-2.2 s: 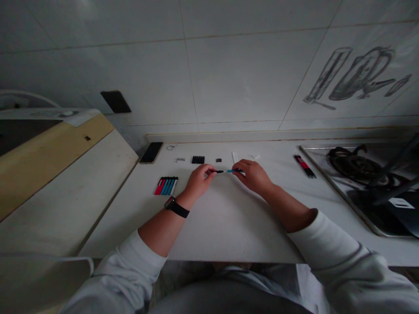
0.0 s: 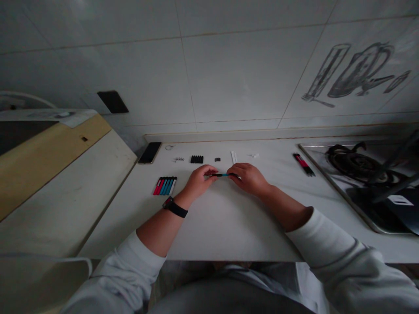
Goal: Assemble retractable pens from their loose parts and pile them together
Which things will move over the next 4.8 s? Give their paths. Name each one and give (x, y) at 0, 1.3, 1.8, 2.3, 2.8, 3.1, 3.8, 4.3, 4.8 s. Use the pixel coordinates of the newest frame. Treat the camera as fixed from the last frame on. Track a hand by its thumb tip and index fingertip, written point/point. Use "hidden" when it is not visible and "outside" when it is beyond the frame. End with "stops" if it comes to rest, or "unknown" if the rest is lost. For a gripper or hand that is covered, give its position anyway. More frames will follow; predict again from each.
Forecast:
black pen grip section: (217, 175) (219, 173) (219, 174) (219, 174) (219, 173) (218, 174) (218, 175) (219, 173) (243, 172)
blue pen barrel: (230, 174) (230, 173) (230, 173) (230, 173) (230, 173) (228, 174) (227, 175) (229, 166) (247, 158)
right hand: (230, 175)/(228, 175) (231, 173)/(229, 173) (230, 173)/(228, 173) (231, 173)/(228, 173) (231, 173)/(228, 173) (230, 173)/(228, 174) (230, 173)/(228, 174) (232, 165)/(234, 162) (247, 152)/(250, 147)

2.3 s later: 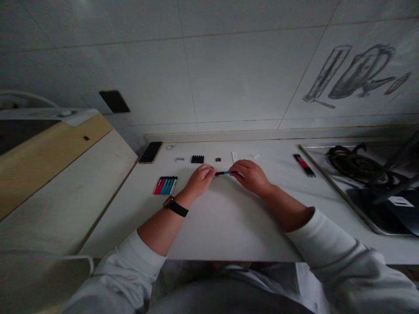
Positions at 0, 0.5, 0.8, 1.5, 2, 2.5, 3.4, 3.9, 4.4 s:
black pen grip section: (219, 174) (220, 173) (219, 174) (219, 175) (220, 173) (243, 172) (272, 153) (311, 150) (300, 171)
blue pen barrel: (230, 173) (230, 173) (229, 174) (228, 175) (230, 166) (247, 158) (281, 141) (323, 142) (297, 158)
left hand: (215, 170)/(217, 176) (217, 174)/(217, 176) (218, 175)/(219, 177) (218, 176)/(219, 176) (219, 175)/(220, 176) (220, 174)/(223, 177) (221, 176)/(223, 180) stops
right hand: (231, 173)/(229, 174) (231, 173)/(229, 173) (231, 173)/(229, 174) (230, 174)/(228, 175) (233, 165)/(234, 163) (248, 152)/(251, 147) (284, 135)/(291, 129) (327, 136)/(335, 131) (294, 155)/(296, 151)

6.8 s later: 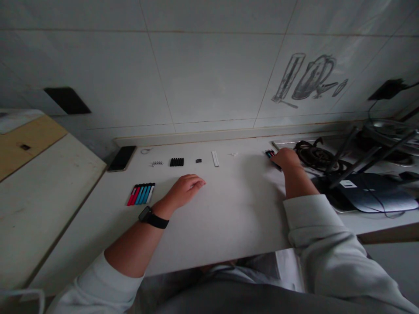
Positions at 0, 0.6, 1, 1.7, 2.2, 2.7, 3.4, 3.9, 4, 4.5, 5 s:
white pen barrel: (150, 194) (150, 194) (150, 194) (150, 194) (150, 194) (162, 190) (194, 191) (198, 183) (198, 181) (196, 177) (195, 177)
left hand: (204, 183)/(206, 186) (204, 182)/(206, 186) (203, 183)/(205, 185) (174, 167)/(177, 171) (153, 187)/(147, 189) (167, 191)/(166, 191) (195, 193)/(194, 191) (201, 185)/(201, 182) (202, 183)/(201, 181) (201, 180)/(202, 177) (199, 180)/(200, 178)
right hand: (274, 158)/(278, 156) (274, 156)/(277, 156) (260, 138)/(261, 139) (209, 190)/(209, 192) (208, 190)/(209, 192) (209, 190)/(208, 192) (206, 191)/(204, 188) (207, 187)/(204, 186) (207, 187)/(204, 185) (206, 184)/(205, 185) (203, 184)/(206, 190)

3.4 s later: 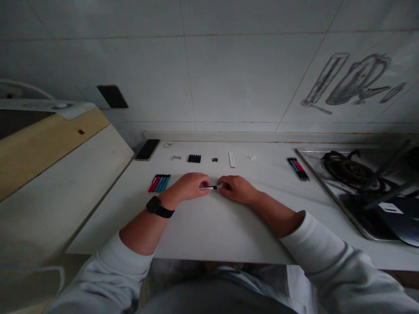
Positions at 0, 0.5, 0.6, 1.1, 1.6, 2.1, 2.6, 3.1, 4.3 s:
white pen barrel: (208, 188) (214, 181) (214, 178) (213, 174) (212, 175) (204, 164) (206, 167) (208, 168) (211, 176)
small white click mechanism: hidden hidden hidden hidden hidden hidden (255, 156) (260, 156) (220, 174)
left hand: (208, 190)/(208, 188) (216, 183)/(216, 181) (216, 181)/(216, 179) (216, 178)/(217, 176) (215, 178)/(216, 176) (206, 167)/(208, 166) (209, 169)/(210, 168) (210, 171)/(212, 168) (213, 180)/(218, 177)
right hand: (219, 190)/(218, 187) (220, 186)/(218, 185) (220, 185)/(218, 184) (220, 183)/(219, 184) (217, 183)/(219, 189) (259, 156)/(257, 152) (257, 158)/(256, 155) (262, 154)/(262, 153) (226, 175)/(222, 174)

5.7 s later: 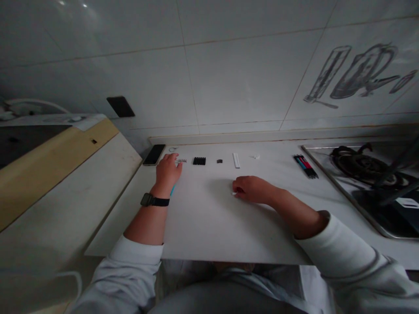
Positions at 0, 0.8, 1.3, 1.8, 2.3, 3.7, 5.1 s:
small metal spring: hidden (181, 164) (196, 166) (196, 166) (195, 166) (219, 172) (220, 174)
black pen grip section: (205, 161) (205, 161) (205, 161) (205, 162) (205, 162) (228, 171) (226, 175)
left hand: (181, 163)/(179, 156) (183, 170)/(184, 170) (196, 169)/(197, 169) (195, 169)/(196, 169) (195, 168)/(196, 168) (217, 172)/(216, 173) (219, 175)/(219, 174)
right hand: (236, 194)/(236, 194) (230, 187)/(230, 185) (218, 168)/(213, 162) (212, 163)/(207, 160) (208, 162)/(206, 162) (231, 172)/(230, 170) (230, 173)/(231, 180)

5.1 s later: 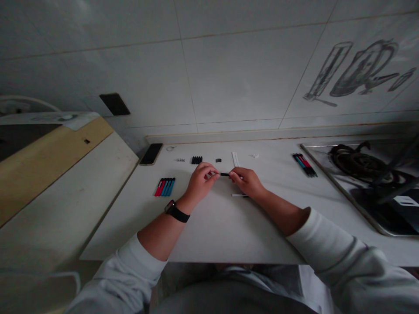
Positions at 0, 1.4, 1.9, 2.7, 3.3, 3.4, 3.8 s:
black pen grip section: (225, 174) (225, 174) (224, 176) (217, 170) stops
right hand: (229, 173)/(230, 180) (229, 178)/(228, 174) (229, 175)/(228, 179) (230, 161)/(226, 158) (227, 162)/(224, 162) (227, 162)/(225, 163) (233, 154)/(229, 155)

